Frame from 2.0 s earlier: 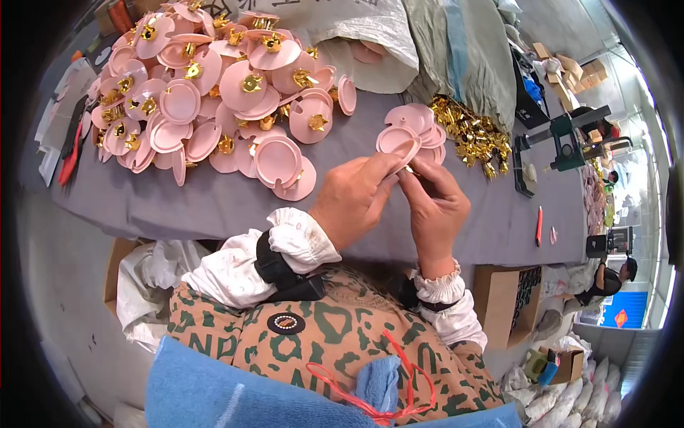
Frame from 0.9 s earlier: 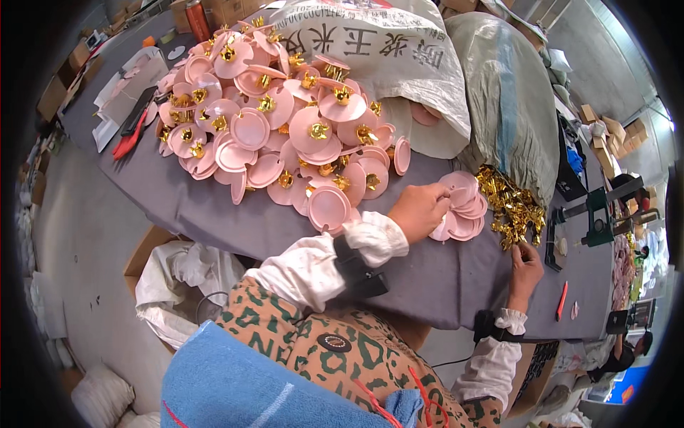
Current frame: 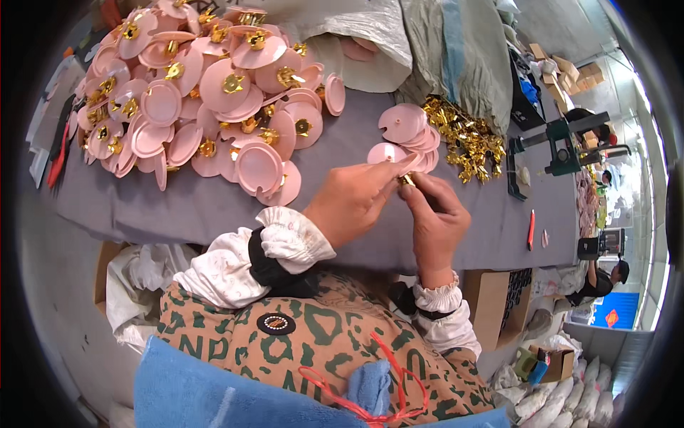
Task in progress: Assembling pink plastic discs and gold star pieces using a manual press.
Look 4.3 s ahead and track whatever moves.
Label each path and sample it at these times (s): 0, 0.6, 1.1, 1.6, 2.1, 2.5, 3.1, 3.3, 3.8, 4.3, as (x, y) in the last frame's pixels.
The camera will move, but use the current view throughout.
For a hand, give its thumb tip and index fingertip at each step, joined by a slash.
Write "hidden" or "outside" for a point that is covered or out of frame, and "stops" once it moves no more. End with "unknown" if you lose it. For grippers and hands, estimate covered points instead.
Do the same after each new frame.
pink plastic disc: (402, 122) (402, 122) (401, 119) (414, 143) (414, 153) (290, 56) (271, 74) stops
gold star piece: hidden hidden (455, 182) (423, 160) (412, 167) hidden hidden hidden hidden hidden
pink plastic disc: (385, 156) (385, 156) (385, 156) (385, 156) (385, 156) (385, 156) (387, 148) (401, 159) (402, 160) (410, 164)
gold star piece: hidden hidden hidden hidden hidden (467, 171) (444, 179) (413, 178) stops
left hand: (391, 185)/(402, 167) (357, 97)/(362, 76) (406, 128)/(398, 98) (414, 155)/(415, 138) (402, 169)/(416, 152) (316, 73)/(314, 49) (387, 160)/(383, 136) (397, 169)/(394, 146) (397, 172)/(399, 155) (395, 184)/(402, 168)
right hand: (407, 188)/(414, 173) (453, 160)/(451, 149) (447, 184)/(455, 170) (422, 170)/(434, 155) (409, 174)/(418, 159) (462, 176)/(470, 171) (443, 186)/(450, 174) (413, 184)/(422, 170) (409, 183)/(419, 168) (409, 183)/(416, 170)

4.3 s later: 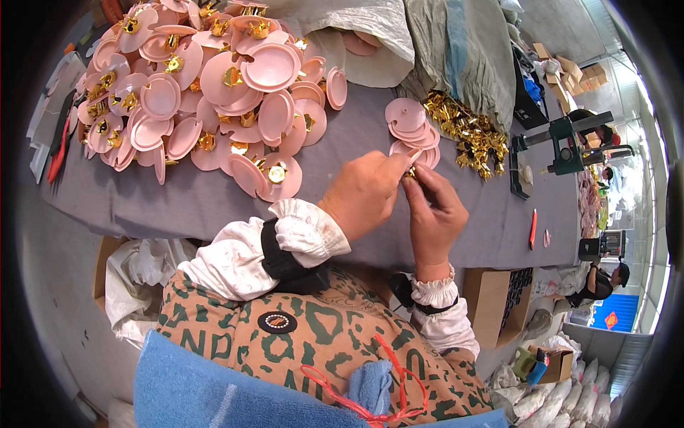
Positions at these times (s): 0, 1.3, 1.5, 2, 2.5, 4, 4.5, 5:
pink plastic disc: (405, 116) (417, 108) (433, 99) (445, 139) (326, 24) hidden hidden hidden
gold star piece: hidden (467, 169) (477, 161) (445, 153) (332, 45) hidden hidden hidden
pink plastic disc: hidden hidden (409, 129) (409, 129) (409, 129) (425, 141) (334, 52) hidden
gold star piece: hidden hidden hidden hidden hidden (432, 159) (340, 75) hidden
pink plastic disc: hidden hidden hidden hidden hidden hidden (424, 143) (425, 159)
left hand: (397, 179)/(404, 164) (422, 116)/(410, 88) (433, 102)/(427, 80) (440, 155)/(447, 136) (312, 40)/(316, 19) (417, 158)/(417, 151) (309, 66)/(318, 50) (425, 158)/(429, 143)
right hand: (411, 179)/(419, 166) (464, 173)/(471, 165) (473, 168)/(480, 159) (444, 163)/(459, 149) (447, 159)/(448, 146) (437, 164)/(439, 152) (430, 163)/(430, 151) (451, 140)/(452, 136)

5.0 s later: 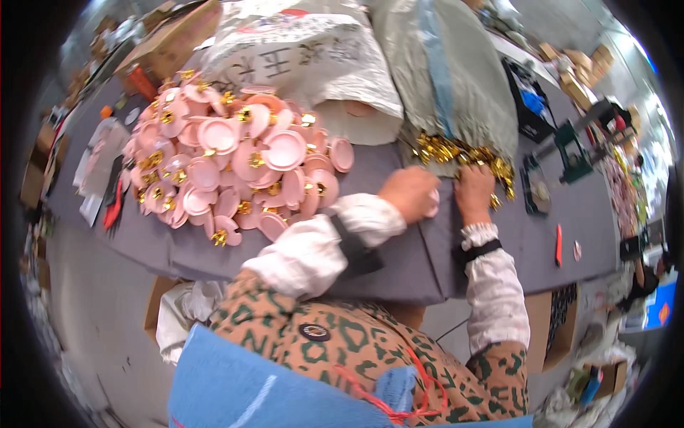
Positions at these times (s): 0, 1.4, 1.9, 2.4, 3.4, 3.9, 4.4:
pink plastic disc: (431, 200) (456, 201) (279, 75) (302, 87) stops
gold star piece: hidden (451, 216) (286, 89) (303, 92) stops
gold star piece: hidden hidden (474, 183) (471, 203) (430, 206) (420, 207) hidden
left hand: (428, 200)/(430, 186) (455, 213)/(473, 194) (296, 94)/(300, 76) (406, 212)/(421, 198) (418, 209)/(424, 198) (408, 211)/(420, 184) (381, 166)/(389, 142)
right hand: (459, 177)/(459, 172) (459, 223)/(465, 211) (464, 189)/(474, 179) (469, 207)/(475, 196) (431, 215)/(439, 202) (424, 207)/(424, 193) (481, 209)/(486, 201)

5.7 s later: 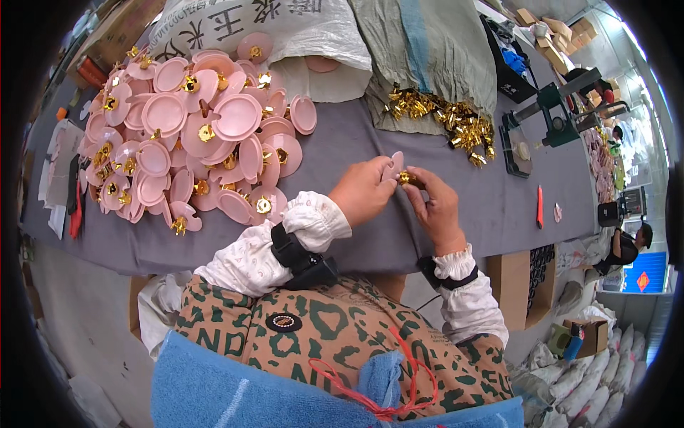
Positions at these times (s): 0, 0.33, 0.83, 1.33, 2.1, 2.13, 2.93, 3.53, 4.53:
green manual press: (553, 117) (553, 117) (553, 117) (553, 117) (553, 117) (553, 117) (543, 111) (537, 121) (519, 174)
pink plastic disc: (393, 166) (396, 161) (383, 160) (370, 170) hidden hidden hidden hidden hidden
gold star piece: (404, 178) (402, 179) (388, 173) hidden hidden hidden hidden hidden hidden
left hand: (392, 182)/(391, 172) (384, 183)/(398, 158) (361, 180)/(374, 160) (346, 179)/(359, 161) (143, 17)/(139, 4) (166, 9)/outside (506, 100)/(514, 93) (504, 102)/(500, 96) (498, 154)/(494, 143)
right hand: (406, 189)/(410, 173) (398, 189)/(404, 172) (382, 184)/(390, 167) (361, 185)/(366, 182) (499, 192)/(506, 184) (503, 187)/(515, 181) (496, 161)/(527, 162) (489, 171)/(527, 157) (447, 237)/(496, 211)

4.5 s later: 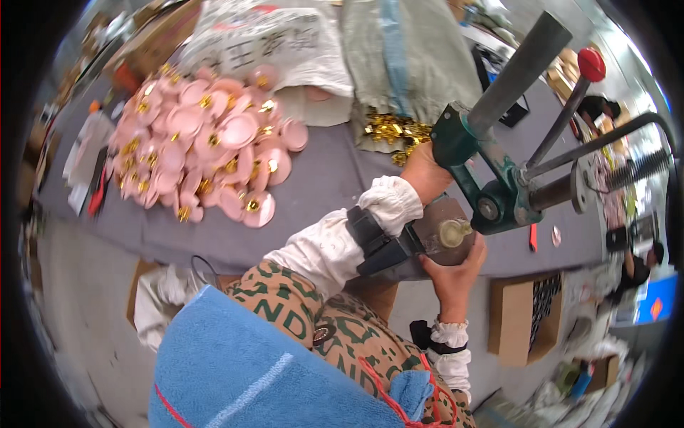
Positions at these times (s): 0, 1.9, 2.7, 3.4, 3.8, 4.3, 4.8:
green manual press: (486, 182) (339, 113) stops
left hand: (469, 167)/(466, 158) (296, 256)/(308, 232) (291, 264)/(314, 235) (289, 264)/(312, 236) (284, 272)/(305, 244) (300, 273)/(321, 254) (311, 286)/(325, 257)
right hand: (427, 257)/(477, 229) (399, 225)/(410, 210) (399, 216)/(409, 205) (398, 221)/(409, 207) (391, 226)/(404, 212) (407, 240)/(414, 222) (418, 238)/(421, 223)

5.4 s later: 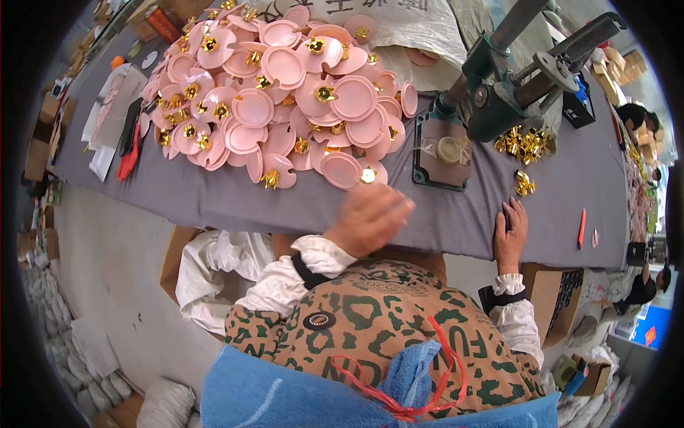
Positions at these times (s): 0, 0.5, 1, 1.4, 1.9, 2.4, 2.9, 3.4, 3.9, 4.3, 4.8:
green manual press: (492, 96) (492, 96) (492, 96) (492, 96) (492, 96) (492, 96) (492, 96) (510, 99) (507, 100) (497, 97) (491, 94)
pink disc with gold star: (341, 169) (333, 178) (340, 183) (421, 212) (416, 235) (423, 215) (447, 148) (456, 151) (460, 151) (457, 152) (453, 150)
left hand: (396, 228)/(405, 203) (355, 185)/(321, 163) (350, 188)/(334, 172) (407, 224)/(417, 206) (400, 251)/(418, 230) (414, 224)/(421, 202) (448, 153)/(442, 133) (451, 156)/(445, 136) (460, 161)/(455, 139) (458, 163)/(453, 134) (452, 160)/(447, 138)
right hand: (501, 215)/(505, 204) (505, 205)/(506, 195) (504, 210)/(506, 201) (504, 218)/(505, 210) (504, 223)/(506, 214) (502, 216)/(503, 207) (502, 213)/(505, 206) (602, 31)/(573, 21) (608, 36)/(600, 25) (526, 249)/(519, 250) (602, 17)/(590, 6)

